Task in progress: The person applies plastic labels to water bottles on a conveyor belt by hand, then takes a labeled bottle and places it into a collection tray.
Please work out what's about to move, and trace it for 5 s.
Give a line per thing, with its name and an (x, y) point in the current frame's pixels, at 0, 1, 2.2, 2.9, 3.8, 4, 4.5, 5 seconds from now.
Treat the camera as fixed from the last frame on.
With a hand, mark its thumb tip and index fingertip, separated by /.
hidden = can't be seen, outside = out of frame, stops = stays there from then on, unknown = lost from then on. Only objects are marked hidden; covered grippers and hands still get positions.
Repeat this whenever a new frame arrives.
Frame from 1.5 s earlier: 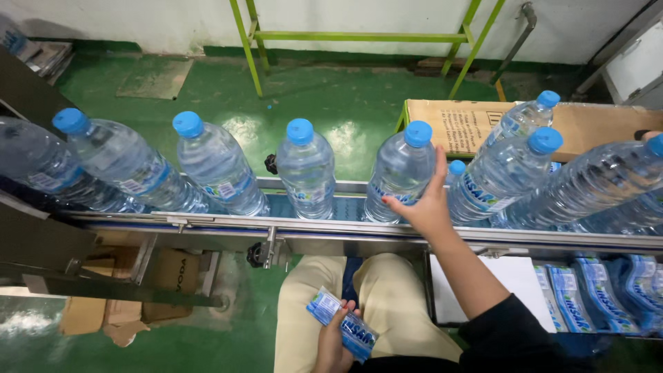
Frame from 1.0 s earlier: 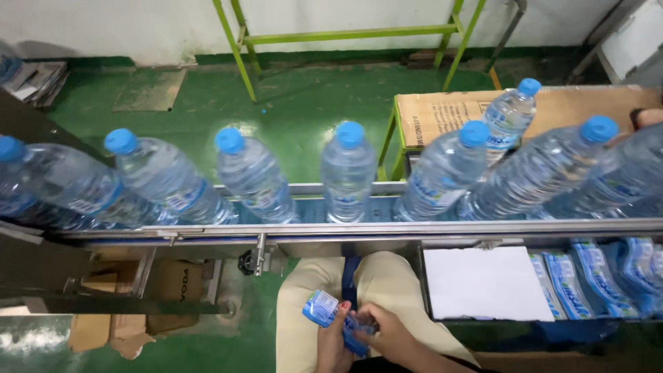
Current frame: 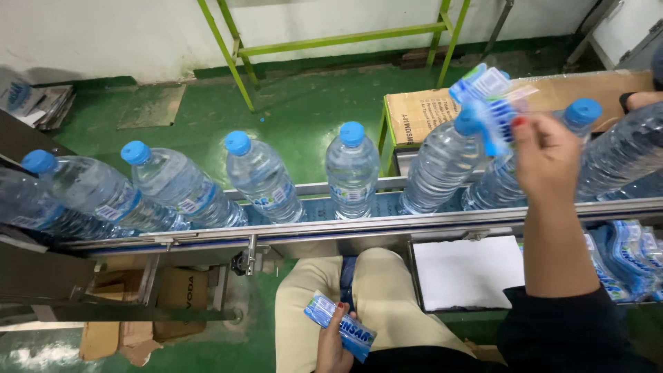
stack of blue plastic labels: (340, 325) (343, 323) (342, 323) (343, 322) (349, 319) (349, 319) (351, 321) (349, 314)
blue plastic sleeve label: (489, 106) (184, 192) stops
blue plastic sleeve label: hidden hidden (476, 146) (331, 181) stops
left hand: (341, 307)/(340, 305) (346, 309)/(343, 302) (345, 305)/(347, 307) (348, 308)/(346, 303) (353, 317)/(358, 308) (354, 314)/(358, 305) (349, 312)/(361, 308) (348, 310)/(367, 306)
right hand: (519, 118)/(512, 128) (393, 220)/(438, 182) (494, 143)/(547, 106) (446, 203)/(515, 179) (344, 302)/(339, 273) (345, 301)/(337, 278) (348, 304)/(335, 289) (349, 289)/(341, 280)

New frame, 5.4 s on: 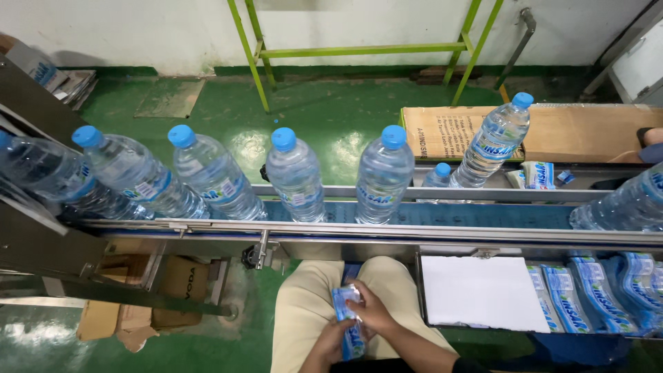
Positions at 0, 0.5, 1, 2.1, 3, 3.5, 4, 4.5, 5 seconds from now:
stack of blue plastic labels: (349, 321) (330, 316) (329, 314) (330, 317) (331, 315) (330, 316) (333, 313) stops
blue plastic sleeve label: hidden hidden hidden hidden hidden hidden (660, 175) (533, 166) (504, 174)
left hand: (356, 322)/(357, 315) (341, 303)/(342, 301) (342, 306)/(344, 300) (340, 306)/(341, 303) (341, 304)/(343, 300) (337, 301)/(342, 298) (335, 299)/(339, 300) (340, 300)/(340, 300) (341, 300)/(342, 300)
right hand: (347, 301)/(345, 281) (341, 316)/(342, 302) (342, 312)/(343, 297) (344, 307)/(346, 306) (343, 308)/(346, 305) (348, 304)/(347, 301) (647, 198)/(654, 188) (515, 156)/(539, 134) (517, 173)/(521, 168)

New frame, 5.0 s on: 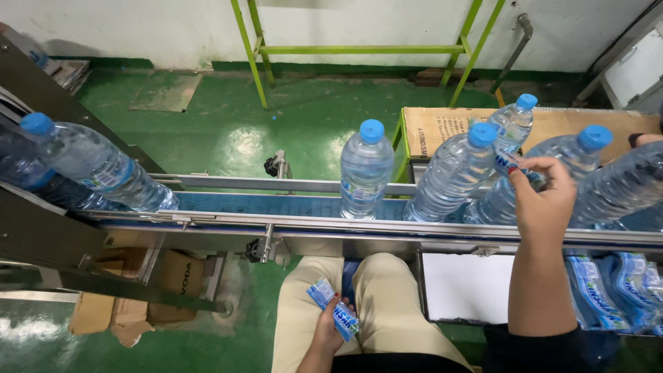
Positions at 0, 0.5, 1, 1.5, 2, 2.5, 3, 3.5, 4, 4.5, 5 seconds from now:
stack of blue plastic labels: (334, 308) (334, 307) (335, 307) (329, 305) (350, 310) (349, 309) (334, 308) (329, 308) (326, 305) (322, 303) (317, 301)
blue plastic sleeve label: (513, 166) (488, 106) (379, 178) (354, 185) (135, 161) stops
blue plastic sleeve label: hidden hidden hidden hidden hidden hidden (547, 158) (458, 156) (418, 125) (369, 162) (340, 192)
left hand: (339, 295)/(340, 295) (339, 294)/(342, 295) (341, 296)/(342, 295) (338, 298)/(339, 293) (360, 297)/(357, 298) (361, 297)/(359, 297) (339, 296)/(338, 296) (336, 298)/(336, 291) (334, 293)/(335, 289) (327, 292)/(328, 286) (324, 287)/(329, 282)
right hand: (518, 170)/(522, 166) (504, 119)/(497, 120) (384, 182)/(421, 133) (358, 206)/(407, 155) (372, 309)/(370, 300) (379, 311)/(379, 305) (554, 178)/(546, 180) (437, 158)/(461, 133) (443, 115)/(435, 127) (346, 166)/(383, 121) (316, 202)/(366, 140)

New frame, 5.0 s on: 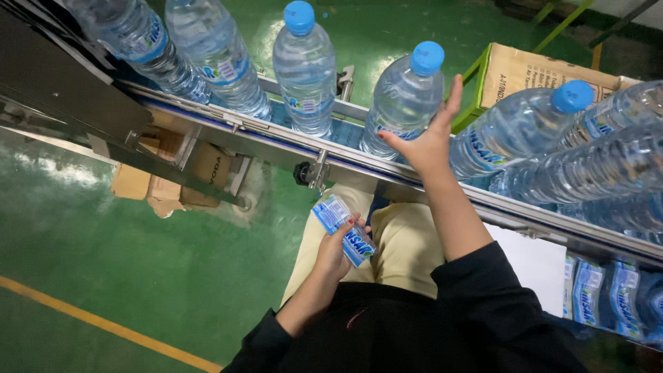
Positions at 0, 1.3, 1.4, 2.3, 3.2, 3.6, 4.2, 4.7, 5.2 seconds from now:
stack of blue plastic labels: (344, 230) (374, 233) (373, 234) (364, 232) (367, 231) (381, 235) (369, 234) (363, 235) (359, 230)
blue plastic sleeve label: (396, 126) (273, 93) stops
blue plastic sleeve label: hidden outside outside (409, 122) (249, 64) stops
blue plastic sleeve label: hidden hidden hidden hidden (407, 247) (614, 192) (577, 135) (456, 137) (427, 142)
left hand: (354, 219)/(359, 215) (384, 228)/(385, 223) (383, 229)/(385, 224) (376, 222)/(381, 223) (382, 219)/(380, 220) (389, 228)/(388, 225) (379, 225)/(377, 223) (373, 223)/(374, 221) (370, 224)/(372, 216)
right hand: (377, 135)/(464, 76) (632, 189)/(607, 186) (652, 141)/(629, 138) (419, 120)/(525, 77) (390, 238)/(395, 232) (570, 223)/(573, 221) (500, 138)/(599, 78) (444, 135)/(554, 81) (407, 145)/(493, 88)

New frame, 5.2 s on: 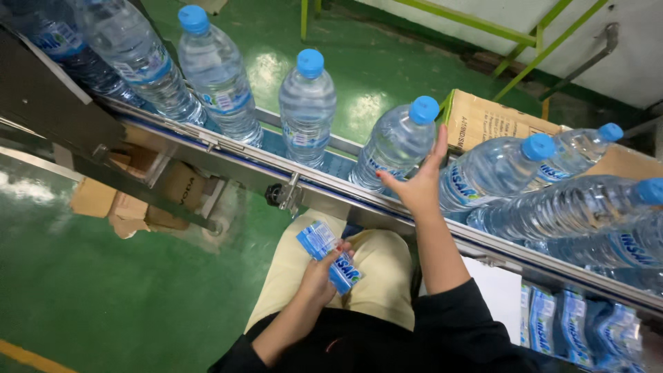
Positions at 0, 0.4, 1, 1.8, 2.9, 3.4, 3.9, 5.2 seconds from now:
stack of blue plastic labels: (329, 256) (341, 259) (345, 260) (334, 261) (349, 264) (346, 263) (336, 262) (346, 271)
blue plastic sleeve label: (383, 166) (399, 146) (399, 146) (399, 146) (399, 146) (399, 146) (399, 146) hidden
blue plastic sleeve label: hidden (376, 269) (594, 238) (443, 175) (417, 151) stops
blue plastic sleeve label: hidden hidden hidden hidden (411, 251) outside (487, 179) (363, 124)
left hand: (341, 250)/(343, 242) (355, 253)/(349, 249) (356, 249)/(354, 249) (345, 251)/(343, 250) (362, 257)/(360, 253) (360, 253)/(356, 251) (349, 252)/(348, 248) (362, 262)/(357, 259)
right hand: (375, 174)/(449, 128) (357, 275)/(368, 266) (547, 248)/(546, 245) (443, 175)/(526, 154) (421, 260)/(416, 260) (599, 179)/(605, 185) (482, 183)/(563, 165) (636, 292)/(629, 293)

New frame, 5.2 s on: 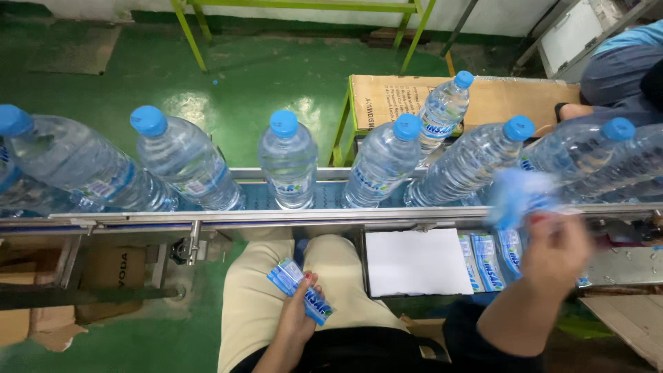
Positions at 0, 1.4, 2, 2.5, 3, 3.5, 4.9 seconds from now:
stack of blue plastic labels: (300, 292) (287, 296) (292, 296) (306, 294) (272, 256) (219, 197) (180, 288)
blue plastic sleeve label: (521, 197) (332, 179) (299, 212) (307, 200) stops
blue plastic sleeve label: hidden hidden hidden (326, 297) (429, 238) (484, 132) (345, 155)
left hand: (312, 277)/(308, 275) (297, 279)/(296, 277) (295, 282)/(303, 276) (313, 282)/(313, 277) (301, 252)/(294, 248) (262, 197)/(213, 180) (215, 265)/(199, 254)
right hand: (536, 216)/(533, 218) (392, 153)/(457, 118) (347, 195)/(406, 163) (333, 290)/(333, 290) (446, 248)/(438, 249) (444, 150)/(481, 143) (337, 168)/(378, 111)

